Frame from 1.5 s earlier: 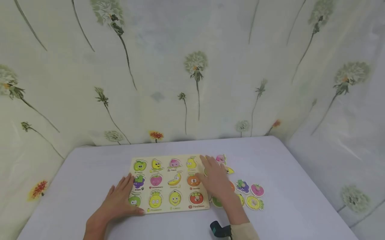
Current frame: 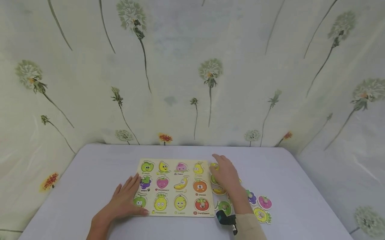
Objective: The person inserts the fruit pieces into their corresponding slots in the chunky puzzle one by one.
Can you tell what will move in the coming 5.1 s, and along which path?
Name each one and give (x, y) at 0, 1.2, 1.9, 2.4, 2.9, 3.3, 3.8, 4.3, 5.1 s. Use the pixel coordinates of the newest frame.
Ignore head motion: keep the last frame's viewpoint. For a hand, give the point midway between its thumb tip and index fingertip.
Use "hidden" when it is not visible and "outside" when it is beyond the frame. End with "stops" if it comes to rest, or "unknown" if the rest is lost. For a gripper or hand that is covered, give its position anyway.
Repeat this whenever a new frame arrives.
yellow pear puzzle piece: (215, 167) (215, 167) (214, 165) (214, 163) (211, 163) (205, 165) (202, 166) (199, 167) (199, 168)
right hand: (219, 159) (221, 164) (221, 164) (220, 162) (217, 161) (211, 162) (208, 163) (205, 166) (204, 165)

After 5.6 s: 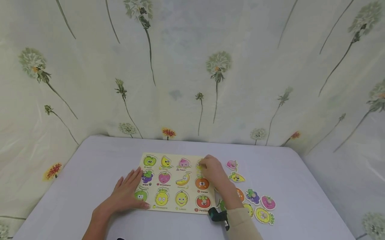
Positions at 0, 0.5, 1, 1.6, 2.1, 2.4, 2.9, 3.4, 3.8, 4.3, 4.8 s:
right hand: (207, 163) (207, 162) (210, 161) (222, 157) (228, 157) (233, 157) stops

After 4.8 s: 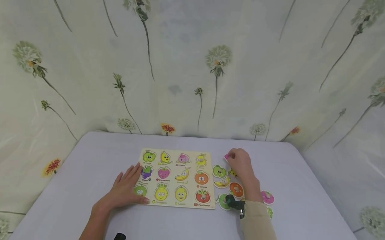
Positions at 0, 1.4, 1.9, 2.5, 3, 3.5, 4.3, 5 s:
pink peach puzzle piece: (229, 157) (223, 157) (220, 156) (213, 157) (208, 157) (204, 157) (198, 157) (194, 157)
right hand: (234, 156) (228, 157) (224, 157) (218, 157) (213, 157) (209, 158) (203, 157) (199, 157)

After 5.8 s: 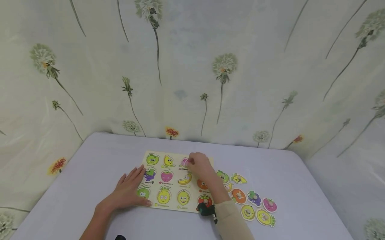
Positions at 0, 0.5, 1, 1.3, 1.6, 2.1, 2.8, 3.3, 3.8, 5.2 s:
right hand: (196, 162) (192, 161) (192, 162) (192, 162) (192, 162) (192, 161) (193, 162) (195, 162) (209, 161) (223, 168)

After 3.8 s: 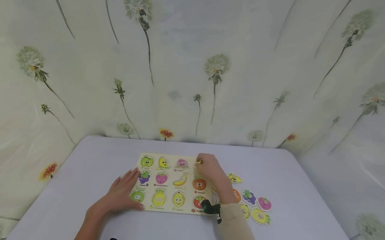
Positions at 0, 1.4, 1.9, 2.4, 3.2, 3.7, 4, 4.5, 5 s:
green apple puzzle piece: (217, 177) (217, 177) (217, 177) (217, 177) (217, 176) (216, 176) (216, 175) (215, 172) (211, 171)
right hand: (204, 162) (218, 168) (220, 172) (223, 175) (226, 174) (225, 173) (225, 173) (223, 171) (219, 169)

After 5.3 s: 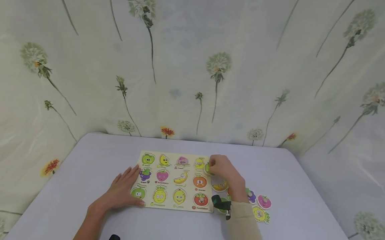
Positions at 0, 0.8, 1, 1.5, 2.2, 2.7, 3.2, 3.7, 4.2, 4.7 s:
green apple puzzle piece: (209, 168) (201, 167) (199, 167) (193, 166) (186, 166) (180, 168) (174, 167) (168, 167) (163, 166) (158, 165)
right hand: (217, 167) (209, 167) (208, 167) (202, 167) (195, 165) (189, 166) (181, 166) (177, 166) (172, 165) (166, 163)

